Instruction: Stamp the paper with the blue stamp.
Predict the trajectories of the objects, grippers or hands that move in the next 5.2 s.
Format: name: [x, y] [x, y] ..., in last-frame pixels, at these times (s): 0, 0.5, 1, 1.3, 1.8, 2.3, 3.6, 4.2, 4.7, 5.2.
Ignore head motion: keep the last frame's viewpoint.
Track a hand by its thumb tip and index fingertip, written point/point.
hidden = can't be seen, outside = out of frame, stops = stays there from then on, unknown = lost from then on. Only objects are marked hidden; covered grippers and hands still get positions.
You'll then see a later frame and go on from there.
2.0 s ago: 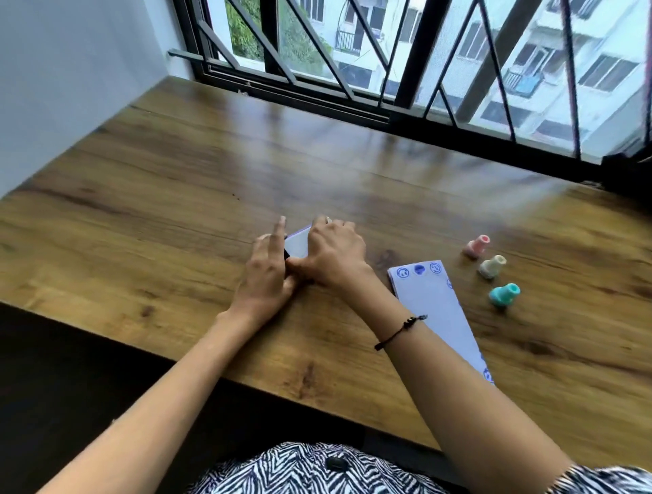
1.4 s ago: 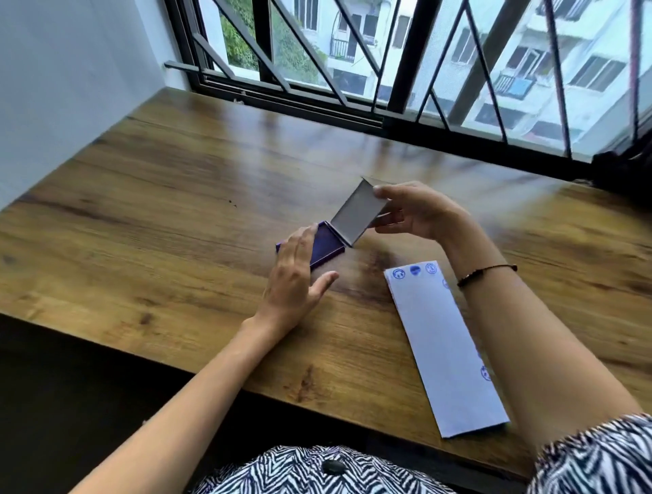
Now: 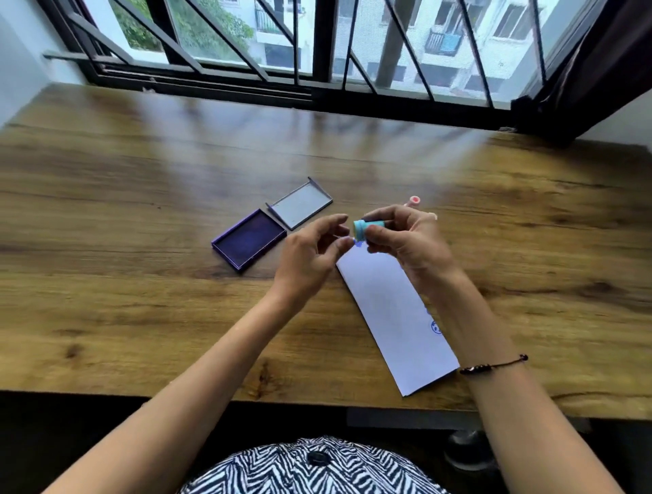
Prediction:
turquoise blue stamp: [371, 229] [284, 227] [235, 241] [234, 242] [233, 242] [365, 240] [335, 262] [387, 239] [371, 261] [376, 263]
turquoise blue stamp cap: [359, 230] [249, 254] [214, 263] [214, 263] [219, 264] [297, 266] [323, 251] [325, 253] [319, 253] [315, 256]
left hand: [351, 237]/[344, 211] [251, 248]/[254, 244] [222, 260]/[222, 253] [225, 259]/[224, 252] [226, 262]/[223, 253] [297, 271]/[304, 251] [321, 256]/[326, 236] [321, 258]/[328, 236] [318, 255]/[323, 236] [314, 258]/[321, 241]
right hand: [364, 230]/[365, 222] [286, 232]/[280, 223] [246, 236]/[236, 230] [241, 238]/[236, 232] [240, 240]/[234, 233] [363, 239]/[362, 231] [343, 259]/[335, 244] [379, 237]/[377, 231] [368, 257]/[366, 251] [373, 260]/[371, 253]

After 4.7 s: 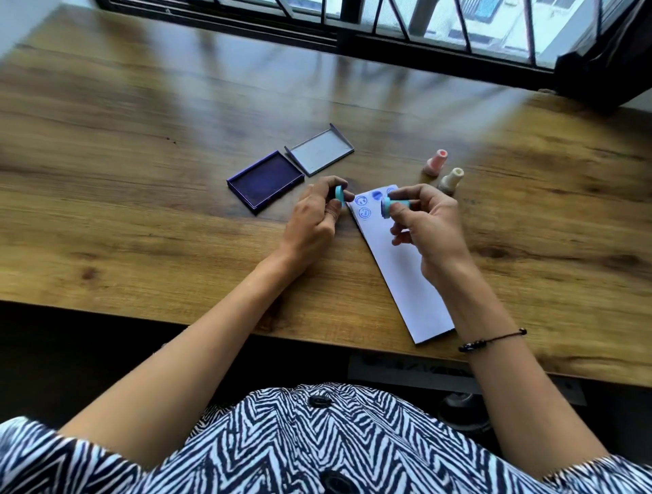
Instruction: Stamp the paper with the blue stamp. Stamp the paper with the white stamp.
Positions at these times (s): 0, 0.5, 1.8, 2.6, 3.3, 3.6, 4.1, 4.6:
turquoise blue stamp: [394, 206] [399, 208] [452, 214] [468, 215] [481, 216] stops
white stamp: [450, 180] [450, 180] [450, 180] [365, 180] [278, 180] [247, 149] [256, 166] [311, 138]
turquoise blue stamp cap: [339, 196] [335, 197] [438, 215] [457, 220] [472, 224] stops
white stamp cap: [445, 187] [445, 187] [445, 187] [361, 185] [271, 182] [223, 188] [229, 187] [280, 189]
left hand: [338, 199]/[344, 180] [334, 202]/[342, 185] [440, 222]/[437, 200] [407, 190]/[412, 173] [267, 184]/[272, 182] [215, 184]/[224, 186] [229, 188]/[230, 185] [286, 188]/[285, 185]
right hand: [390, 204]/[389, 196] [394, 207]/[394, 199] [455, 192]/[456, 203] [441, 173]/[436, 168] [282, 172]/[276, 174] [248, 141]/[240, 140] [254, 155]/[245, 155] [307, 139]/[304, 131]

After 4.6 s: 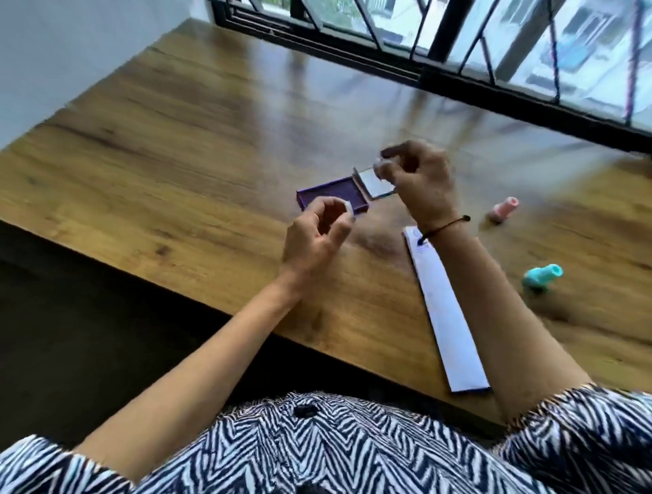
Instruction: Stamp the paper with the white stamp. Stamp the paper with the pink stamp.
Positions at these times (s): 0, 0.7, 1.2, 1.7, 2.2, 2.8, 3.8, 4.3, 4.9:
white stamp: [385, 166] [440, 243] [434, 247] [434, 249] [486, 250] [501, 264] [532, 243] stops
pink stamp: [503, 210] [503, 210] [503, 210] [503, 210] [503, 210] [503, 210] [503, 205] [442, 191] [341, 189]
white stamp cap: [348, 209] [423, 226] [421, 223] [424, 227] [425, 233] [476, 257] [523, 249] stops
pink stamp cap: [495, 216] [495, 216] [495, 216] [495, 216] [495, 216] [495, 216] [451, 199] [427, 190] [308, 194]
left hand: [356, 210]/[355, 207] [424, 228]/[421, 224] [422, 222]/[420, 224] [426, 228]/[423, 226] [430, 241]/[429, 229] [476, 264]/[489, 248] [476, 216]/[485, 201] [435, 192]/[433, 188] [308, 189]/[316, 203]
right hand: [382, 167]/[380, 158] [446, 236]/[448, 230] [447, 239]/[441, 235] [443, 241]/[438, 235] [477, 243]/[482, 242] [490, 256]/[491, 255] [500, 202]/[506, 192] [442, 186]/[445, 185] [345, 182]/[338, 177]

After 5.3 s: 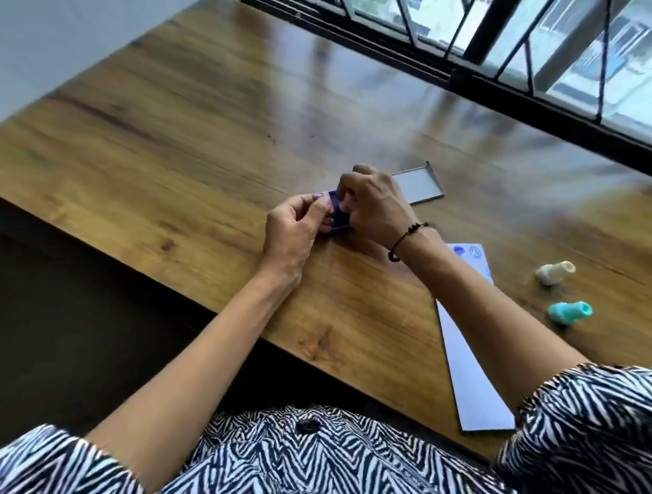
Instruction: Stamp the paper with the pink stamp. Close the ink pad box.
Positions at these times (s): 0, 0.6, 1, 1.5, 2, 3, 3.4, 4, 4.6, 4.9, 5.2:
grey ink pad lid: [415, 185] [415, 185] [415, 185] [415, 185] [415, 185] [415, 185] [415, 185] [415, 185] [415, 185] [415, 185] [432, 186]
pink stamp: [345, 205] [389, 184] [511, 265] [486, 265] [473, 265] [543, 273] [513, 294] [533, 307] [529, 287] [537, 287] [546, 287]
pink stamp cap: [325, 198] [328, 200] [474, 296] [471, 311] [474, 310] [472, 312] [481, 284] [529, 307] hidden hidden hidden
left hand: [325, 195]/[330, 199] [330, 198]/[331, 199] [471, 302]/[468, 288] [472, 315]/[463, 302] [478, 313]/[465, 300] [479, 312]/[465, 299] [481, 287]/[486, 286] [531, 309]/[531, 298] [502, 285]/[518, 269] [489, 238]/[491, 214] [418, 208]/[404, 170]
right hand: [353, 195]/[343, 195] [392, 179]/[385, 175] [508, 262]/[508, 259] [485, 262]/[481, 254] [484, 259]/[478, 256] [540, 265]/[542, 263] [513, 289]/[514, 284] [530, 298]/[541, 300] [551, 284]/[545, 278] [538, 246]/[546, 235] [462, 192]/[456, 190]

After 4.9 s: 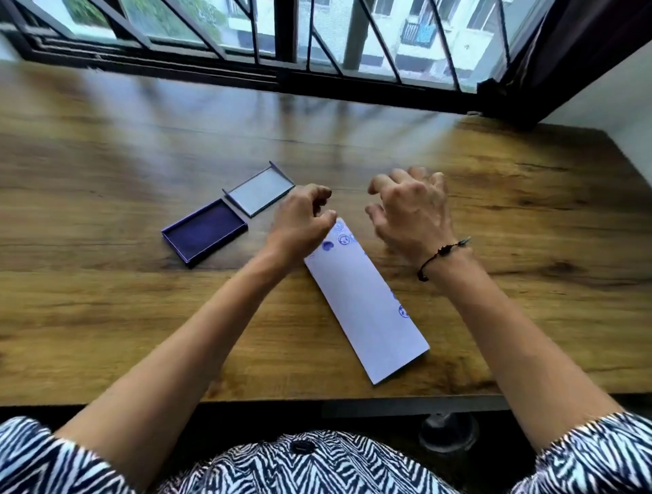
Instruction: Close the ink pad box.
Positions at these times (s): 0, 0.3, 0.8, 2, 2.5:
grey ink pad lid: [260, 190] [271, 183] [264, 163] [194, 233] [191, 226]
left hand: [331, 210]/[328, 189] [274, 206]/[250, 176] [274, 183]/[246, 140] [187, 270]/[139, 204] [194, 268]/[137, 200]
right hand: [370, 201]/[375, 189] [298, 178]/[296, 178] [291, 136]/[281, 164] [178, 249]/[216, 208] [165, 240]/[206, 204]

